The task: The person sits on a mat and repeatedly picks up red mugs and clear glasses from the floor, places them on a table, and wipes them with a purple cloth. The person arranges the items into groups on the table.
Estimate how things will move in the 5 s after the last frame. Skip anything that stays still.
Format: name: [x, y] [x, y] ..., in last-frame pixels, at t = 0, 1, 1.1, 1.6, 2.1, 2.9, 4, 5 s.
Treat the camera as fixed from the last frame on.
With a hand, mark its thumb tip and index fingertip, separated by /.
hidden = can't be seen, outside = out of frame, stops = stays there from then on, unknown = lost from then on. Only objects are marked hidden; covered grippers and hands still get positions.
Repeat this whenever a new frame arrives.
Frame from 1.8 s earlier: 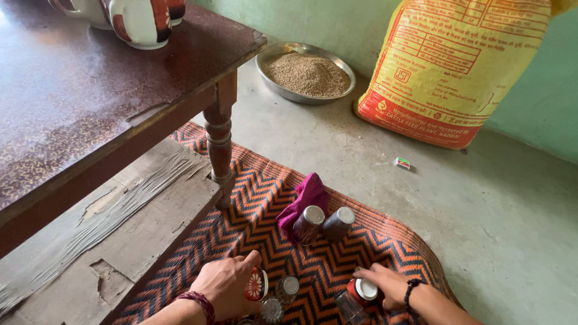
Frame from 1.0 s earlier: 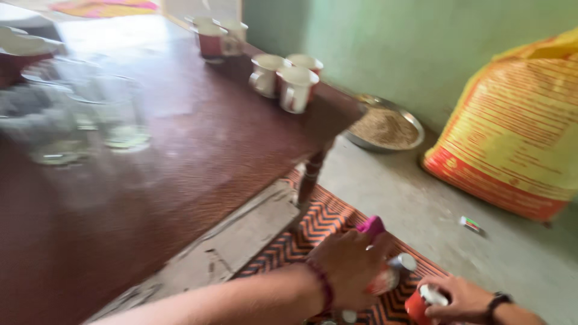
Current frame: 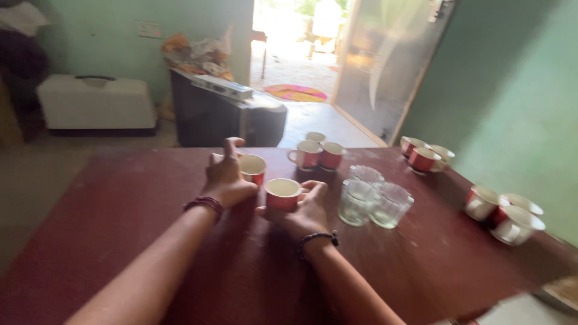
red and white mug: [251, 170] [237, 157] [237, 158] [235, 162] [239, 163] [241, 165] [234, 163] [188, 149]
red and white mug: [283, 196] [264, 173] [265, 171] [263, 169] [269, 174] [268, 172] [268, 170] [229, 155]
left hand: [258, 186]/[239, 140] [223, 156]/[217, 163] [223, 157]/[218, 166] [209, 153]/[211, 157] [227, 170]/[229, 150] [248, 187]/[227, 141] [245, 176]/[225, 150] [198, 156]/[166, 143]
right hand: [258, 208]/[302, 184] [266, 184]/[284, 174] [267, 181]/[279, 181] [264, 181]/[274, 179] [282, 184]/[284, 162] [261, 191]/[286, 160] [278, 187]/[287, 166] [226, 163]/[246, 149]

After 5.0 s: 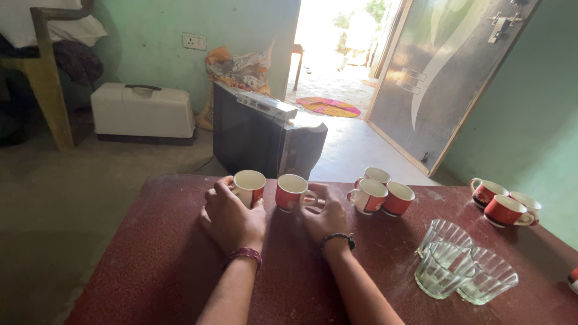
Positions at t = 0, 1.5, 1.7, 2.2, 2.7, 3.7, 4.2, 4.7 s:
red and white mug: [249, 187] [223, 188] [226, 187] [224, 191] [221, 193] [220, 190] [219, 189] hidden
red and white mug: [291, 193] [251, 204] [253, 203] [253, 205] [246, 212] [226, 218] [225, 215] hidden
left hand: [259, 195]/[227, 180] [199, 187]/[193, 181] [211, 185]/[201, 181] [215, 200]/[192, 179] [235, 200]/[211, 188] [212, 201]/[207, 186] [180, 192]/[167, 177] [277, 214]/[269, 180]
right hand: [289, 204]/[308, 187] [264, 200]/[277, 196] [250, 217]/[268, 185] [252, 216]/[271, 184] [244, 232]/[255, 195] [225, 251]/[240, 199] [268, 227]/[289, 200] [366, 296]/[386, 236]

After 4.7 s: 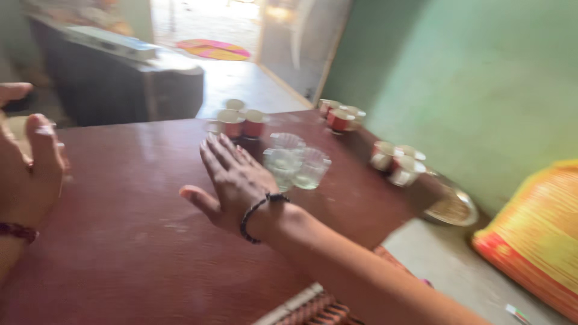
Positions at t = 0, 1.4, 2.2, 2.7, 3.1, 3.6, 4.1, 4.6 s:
red and white flower mug: hidden outside outside outside outside outside [462, 108] [77, 112]
red and white flower mug: hidden outside outside outside outside outside [536, 159] [206, 173]
left hand: [60, 127]/[36, 92] outside/[458, 296] outside outside outside [464, 315]/[474, 311] [447, 129]/[444, 91] [78, 136]/[60, 80]
right hand: [189, 190]/[211, 141] outside/[475, 312] outside outside outside outside [513, 174]/[532, 133] [193, 184]/[205, 135]

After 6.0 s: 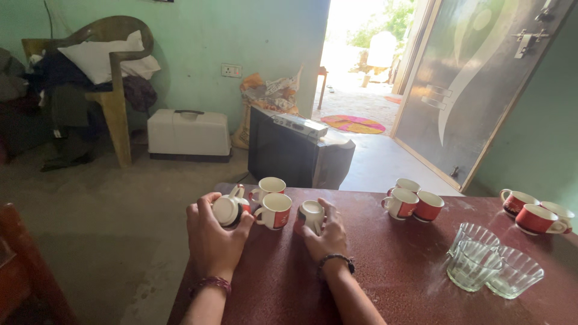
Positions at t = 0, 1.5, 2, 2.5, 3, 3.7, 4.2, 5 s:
red and white mug: [275, 211] [283, 210] [284, 215] stops
red and white flower mug: [230, 210] [256, 205] [256, 208] [259, 211] [251, 215] stops
left hand: [248, 214]/[217, 196] [251, 201]/[245, 192] [245, 202]/[241, 197] [246, 200]/[242, 193] [291, 202]/[283, 186] [271, 191]/[262, 176] [225, 176]/[242, 181] [246, 180]/[250, 180]
right hand: [308, 228]/[323, 199] [273, 232]/[284, 203] [293, 226]/[288, 215] [291, 228]/[286, 209] [300, 240]/[295, 195] [290, 235]/[294, 194] [286, 237]/[293, 197] [283, 240]/[296, 194]

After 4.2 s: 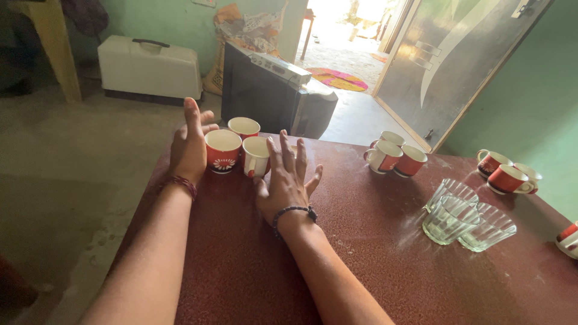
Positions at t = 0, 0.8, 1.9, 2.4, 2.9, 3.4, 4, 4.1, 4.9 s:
red and white flower mug: [289, 154] [289, 154] [336, 188] [322, 224] [326, 243] [247, 314] outside outside [233, 278]
left hand: [186, 101]/[209, 114] [214, 110]/[220, 113] [150, 118]/[147, 122] [179, 171]/[183, 176] [292, 200]/[286, 227] [222, 216]/[235, 253] [164, 203]/[195, 249] [159, 203]/[194, 250] [142, 206]/[175, 226]
right hand: [260, 183]/[271, 138] [256, 186]/[275, 134] [316, 199]/[343, 169] [319, 227]/[330, 198] [320, 260]/[344, 213] outside/[262, 261] outside/[209, 288] outside/[210, 283] outside/[306, 238]

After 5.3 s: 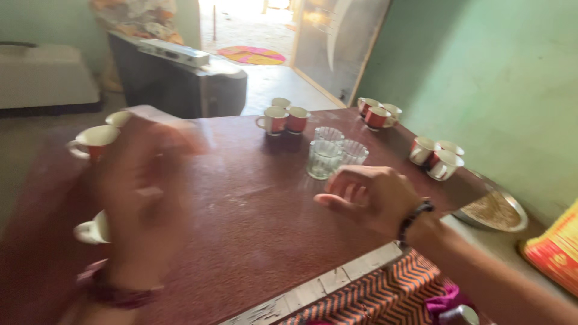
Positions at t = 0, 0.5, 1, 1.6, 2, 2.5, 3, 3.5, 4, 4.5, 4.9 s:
clear ribbed glass: hidden [437, 319] hidden hidden hidden [483, 277] [344, 195] [244, 210] [224, 179] stops
clear ribbed glass: hidden outside outside outside [473, 324] [504, 303] [373, 204] [275, 200] [251, 168] [251, 157] [251, 157]
left hand: [175, 140]/[183, 160] [487, 223]/[469, 221] [442, 317]/[445, 307] outside outside [466, 288]/[486, 266] [341, 201]/[337, 168] [243, 227]/[256, 184] [257, 185]/[251, 140] [260, 148]/[248, 128] [254, 151]/[218, 130]
right hand: [320, 202]/[332, 191] [504, 248]/[509, 245] outside/[474, 313] outside outside [511, 314]/[483, 277] [380, 217]/[360, 179] [288, 210]/[265, 174] [262, 177]/[257, 142] [267, 174]/[275, 151] [263, 176]/[269, 149]

